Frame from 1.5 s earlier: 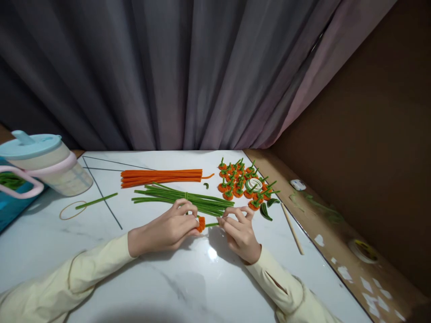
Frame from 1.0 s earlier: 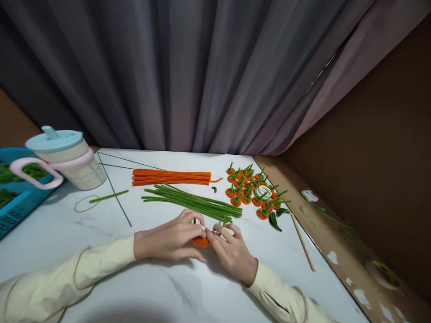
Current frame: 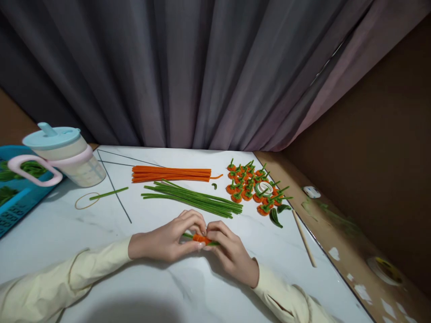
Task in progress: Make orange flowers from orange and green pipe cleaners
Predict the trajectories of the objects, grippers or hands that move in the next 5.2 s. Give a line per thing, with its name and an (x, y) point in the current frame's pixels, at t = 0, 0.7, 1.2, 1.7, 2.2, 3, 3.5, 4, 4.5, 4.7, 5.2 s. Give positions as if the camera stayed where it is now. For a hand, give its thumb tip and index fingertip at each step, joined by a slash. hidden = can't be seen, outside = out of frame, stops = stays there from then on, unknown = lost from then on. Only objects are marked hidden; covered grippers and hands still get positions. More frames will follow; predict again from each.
orange pipe-cleaner flower with green stem: (201, 240) (202, 234) (206, 228) (204, 230) (205, 234) (207, 234) (210, 235) (208, 241) (208, 243) (206, 247) (205, 248)
left hand: (202, 243)/(205, 236) (205, 226)/(200, 225) (201, 228)/(204, 223) (195, 232)/(204, 232) (198, 238)/(208, 235) (200, 240)/(207, 228) (199, 235)/(205, 234) (195, 238)/(204, 246) (198, 234)/(203, 234) (198, 235)/(200, 239) (196, 237)/(190, 250)
right hand: (210, 244)/(203, 242) (217, 230)/(213, 238) (211, 236)/(204, 242) (215, 234)/(212, 243) (214, 240)/(207, 238) (224, 240)/(212, 237) (211, 243)/(209, 223) (204, 250)/(202, 240) (201, 249)/(202, 242) (198, 253)/(200, 248) (197, 257)/(201, 251)

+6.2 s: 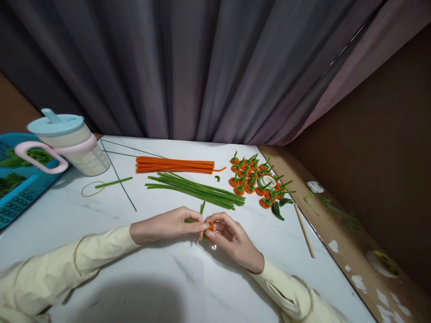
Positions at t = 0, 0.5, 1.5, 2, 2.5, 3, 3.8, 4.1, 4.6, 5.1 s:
orange pipe-cleaner flower with green stem: (209, 229) (211, 231) (206, 223) (204, 224) (206, 222) (206, 221) (203, 228) (202, 227) (200, 229) (199, 235)
left hand: (211, 225)/(202, 239) (209, 227)/(205, 241) (205, 223)/(204, 235) (204, 226)/(204, 241) (205, 222)/(202, 238) (204, 221)/(200, 234) (207, 217)/(203, 225) (209, 219)/(203, 225) (208, 221)/(208, 225) (202, 229)/(206, 230)
right hand: (210, 232)/(208, 225) (213, 231)/(215, 226) (211, 224)/(205, 220) (209, 226)/(203, 223) (210, 223)/(206, 223) (209, 224)/(205, 224) (209, 225)/(206, 221) (211, 224)/(209, 218) (209, 226)/(204, 230) (212, 228)/(204, 234)

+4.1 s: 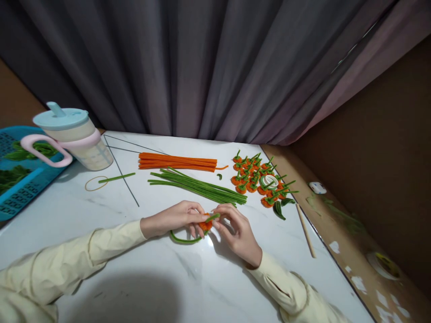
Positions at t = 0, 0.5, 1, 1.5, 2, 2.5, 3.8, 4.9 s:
orange pipe-cleaner flower with green stem: (205, 224) (203, 226) (203, 232) (204, 209) (206, 217) (208, 221) (208, 225) (214, 220)
left hand: (213, 217)/(206, 222) (212, 218)/(211, 222) (205, 226)/(209, 228) (209, 210)/(206, 206) (206, 216)/(216, 208) (210, 217)/(215, 214) (204, 225)/(213, 221) (214, 228)/(221, 212)
right hand: (214, 221)/(213, 215) (213, 223)/(207, 227) (216, 226)/(208, 231) (214, 216)/(215, 213) (215, 215)/(214, 213) (216, 215)/(214, 216) (219, 236)/(207, 222) (219, 218)/(214, 215)

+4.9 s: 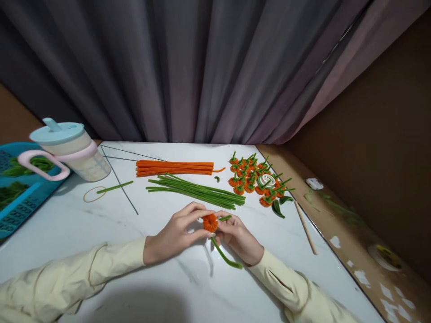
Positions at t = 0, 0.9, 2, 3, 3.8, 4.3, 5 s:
orange pipe-cleaner flower with green stem: (211, 223) (200, 197) (207, 177) (207, 178) (202, 180) (199, 177) (199, 174)
left hand: (211, 231)/(217, 215) (205, 188)/(201, 201) (210, 187)/(223, 177) (207, 173)/(213, 167) (209, 166)/(204, 180) (208, 165)/(204, 177) (204, 160)/(205, 170)
right hand: (216, 220)/(211, 219) (204, 200)/(206, 202) (208, 179)/(210, 179) (223, 173)/(219, 184) (216, 174)/(205, 176) (211, 176)/(202, 177) (209, 172)/(200, 170)

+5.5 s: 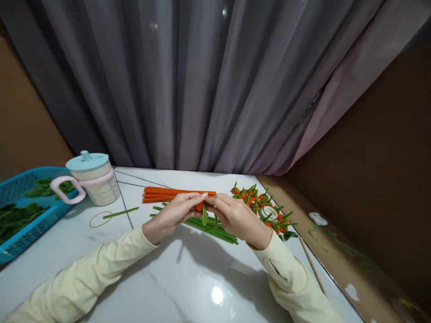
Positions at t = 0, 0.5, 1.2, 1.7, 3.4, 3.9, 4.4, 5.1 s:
orange pipe-cleaner flower with green stem: (201, 207) (206, 203) (203, 230) (207, 254) (208, 267) (210, 272) stops
left hand: (210, 194)/(212, 202) (211, 195)/(210, 202) (215, 216)/(204, 225) (220, 236)/(211, 251) (217, 253)/(204, 264) (217, 263)/(208, 268) (214, 266)/(204, 272) (216, 258)/(206, 273)
right hand: (211, 207)/(204, 204) (211, 202)/(212, 208) (216, 239)/(207, 230) (218, 257)/(211, 250) (215, 267)/(213, 273) (215, 273)/(216, 281) (216, 276)/(216, 282) (212, 275)/(213, 284)

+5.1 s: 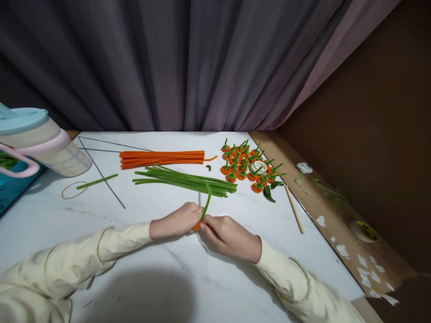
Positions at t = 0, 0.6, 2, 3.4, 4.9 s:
orange pipe-cleaner flower with green stem: (198, 224) (204, 215) (208, 209) stops
left hand: (206, 211)/(195, 225) (205, 204)/(199, 216) (206, 211)/(218, 209) (207, 207)/(218, 213) (204, 208)/(215, 208)
right hand: (202, 226)/(203, 232) (203, 217)/(207, 230) (216, 218)/(211, 219) (213, 216)/(211, 217) (215, 216)/(209, 213)

